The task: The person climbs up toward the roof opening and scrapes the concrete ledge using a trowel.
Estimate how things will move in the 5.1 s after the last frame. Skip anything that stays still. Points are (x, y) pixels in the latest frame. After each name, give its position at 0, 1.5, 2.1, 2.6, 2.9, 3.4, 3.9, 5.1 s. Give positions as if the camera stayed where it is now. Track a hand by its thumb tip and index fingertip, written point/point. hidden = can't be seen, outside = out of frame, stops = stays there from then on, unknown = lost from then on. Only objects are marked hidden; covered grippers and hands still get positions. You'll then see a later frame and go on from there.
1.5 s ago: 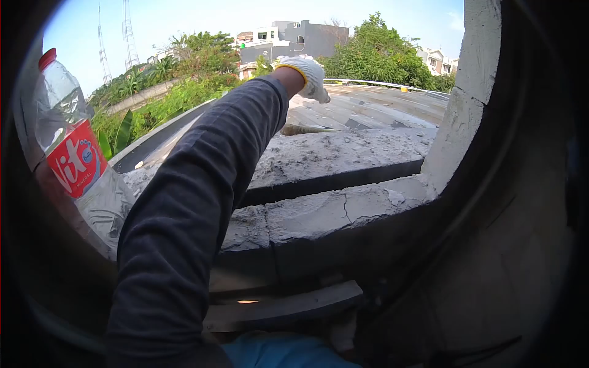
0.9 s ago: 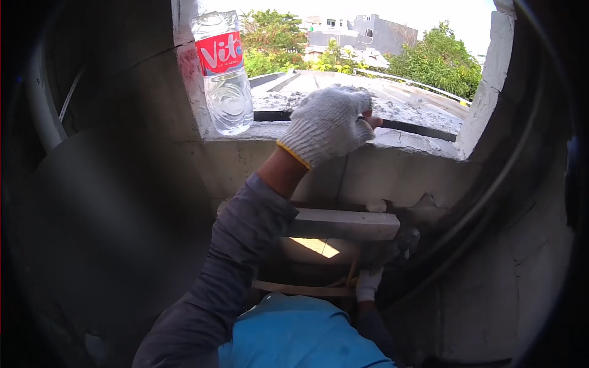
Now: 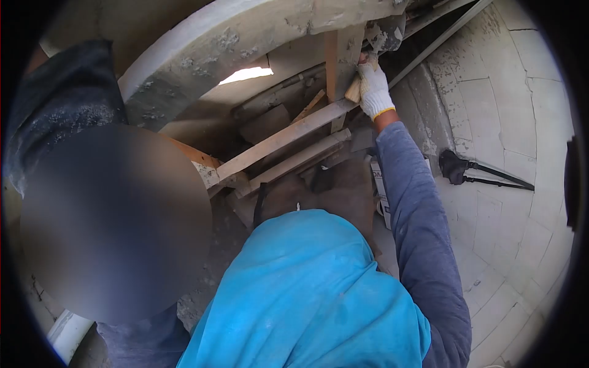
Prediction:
steel trowel with wooden handle: (375, 48) (491, 100) hidden hidden hidden hidden hidden hidden
right hand: (358, 53)/(354, 59) (478, 129)/(480, 116) unknown

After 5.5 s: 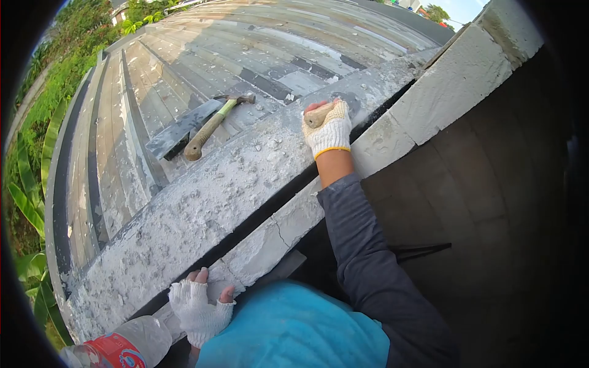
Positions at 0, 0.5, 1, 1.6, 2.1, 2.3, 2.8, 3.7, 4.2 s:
steel trowel with wooden handle: (335, 107) (323, 95) (322, 95) (289, 153) (326, 142) (299, 147) (269, 132) (259, 151) (246, 162)
left hand: (231, 288)/(200, 271) (232, 286)/(202, 270) (234, 290)/(203, 273) (235, 288)/(203, 271) (234, 289)/(203, 271) (234, 287)/(204, 271) (234, 289)/(203, 270) (260, 288)/(222, 247) (260, 287)/(222, 244)
right hand: (332, 91)/(323, 96) (321, 88)/(311, 93) (330, 92)/(319, 96) (300, 158)/(286, 161) (327, 141)/(317, 144) (316, 151)/(297, 151) (289, 154)/(291, 144) (281, 165)/(290, 158) (271, 171)/(279, 159)

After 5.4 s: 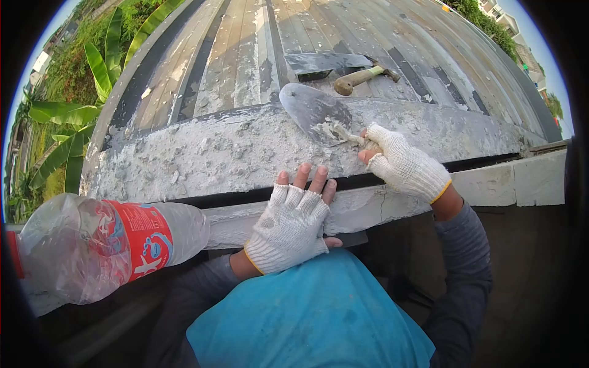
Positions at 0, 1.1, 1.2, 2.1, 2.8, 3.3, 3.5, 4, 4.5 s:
steel trowel with wooden handle: (333, 129) (335, 151) (348, 133) (264, 121) (265, 114) (250, 138) (291, 133) (282, 118) (229, 130)
right hand: (366, 152)/(368, 141) (365, 178)/(370, 162) (372, 164)/(378, 152) (296, 128)/(305, 118) (292, 136)/(298, 125) (285, 156)/(293, 140) (326, 145)/(334, 130) (308, 150)/(315, 136) (269, 152)/(271, 131)

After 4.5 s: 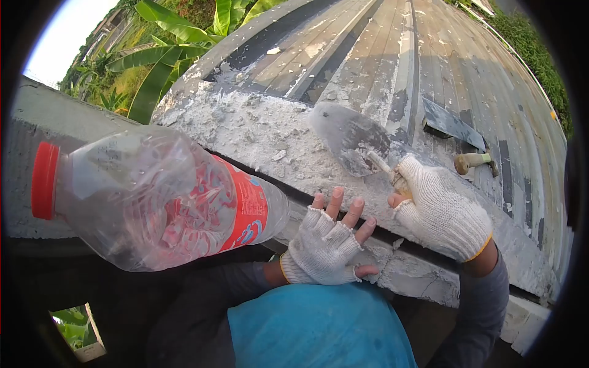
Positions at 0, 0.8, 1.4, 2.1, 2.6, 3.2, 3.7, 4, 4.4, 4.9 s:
steel trowel with wooden handle: (366, 153) (314, 155) (340, 168) (346, 102) (295, 91) (276, 113) (288, 138) (290, 133) (292, 122) (290, 112)
left hand: (373, 270)/(373, 216) (373, 266)/(366, 214) (369, 266)/(367, 227) (370, 270)/(365, 235) (369, 277)/(371, 233) (368, 274)/(366, 238) stops
right hand: (392, 198)/(400, 178) (350, 176)/(350, 156) (379, 206)/(382, 185) (365, 122)/(374, 113) (316, 104)/(322, 91) (302, 127)/(304, 117) (320, 157)/(319, 141) (320, 165)/(310, 142) (316, 151)/(316, 131) (317, 153)/(313, 132)

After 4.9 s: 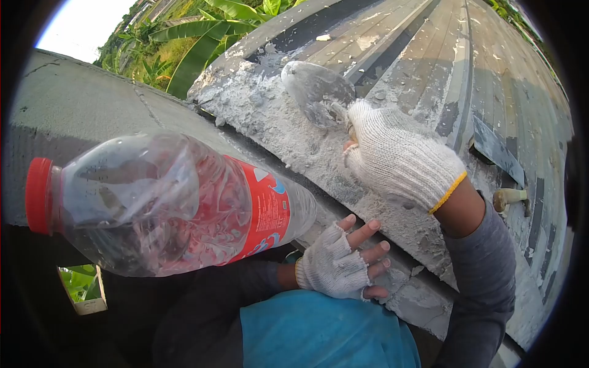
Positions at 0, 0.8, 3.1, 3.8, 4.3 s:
steel trowel with wooden handle: (333, 109) (310, 142) (297, 40) (279, 78) (292, 46)
right hand: (356, 161)/(355, 135) (348, 181)/(337, 152) (301, 88)/(305, 73) (297, 100)/(297, 88) (293, 71)/(303, 65)

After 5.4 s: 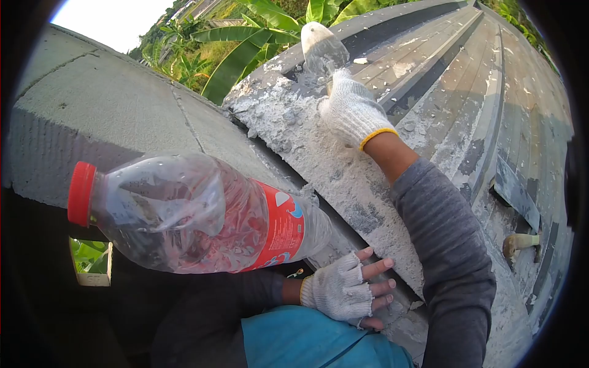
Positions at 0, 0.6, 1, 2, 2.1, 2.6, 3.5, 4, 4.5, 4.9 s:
steel trowel with wooden handle: (329, 66) (311, 103) (295, 121) (308, 100) (316, 92) (328, 66) (342, 56) (310, 105) (313, 96) (324, 89)
right hand: (323, 103)/(335, 91) (319, 111)/(328, 98) (307, 133)/(313, 120) (318, 118)/(327, 101) (317, 123)/(326, 108) (323, 99)/(337, 87) (331, 93)/(343, 81) (315, 137)/(318, 125) (319, 122)/(326, 111) (316, 125)/(325, 114)

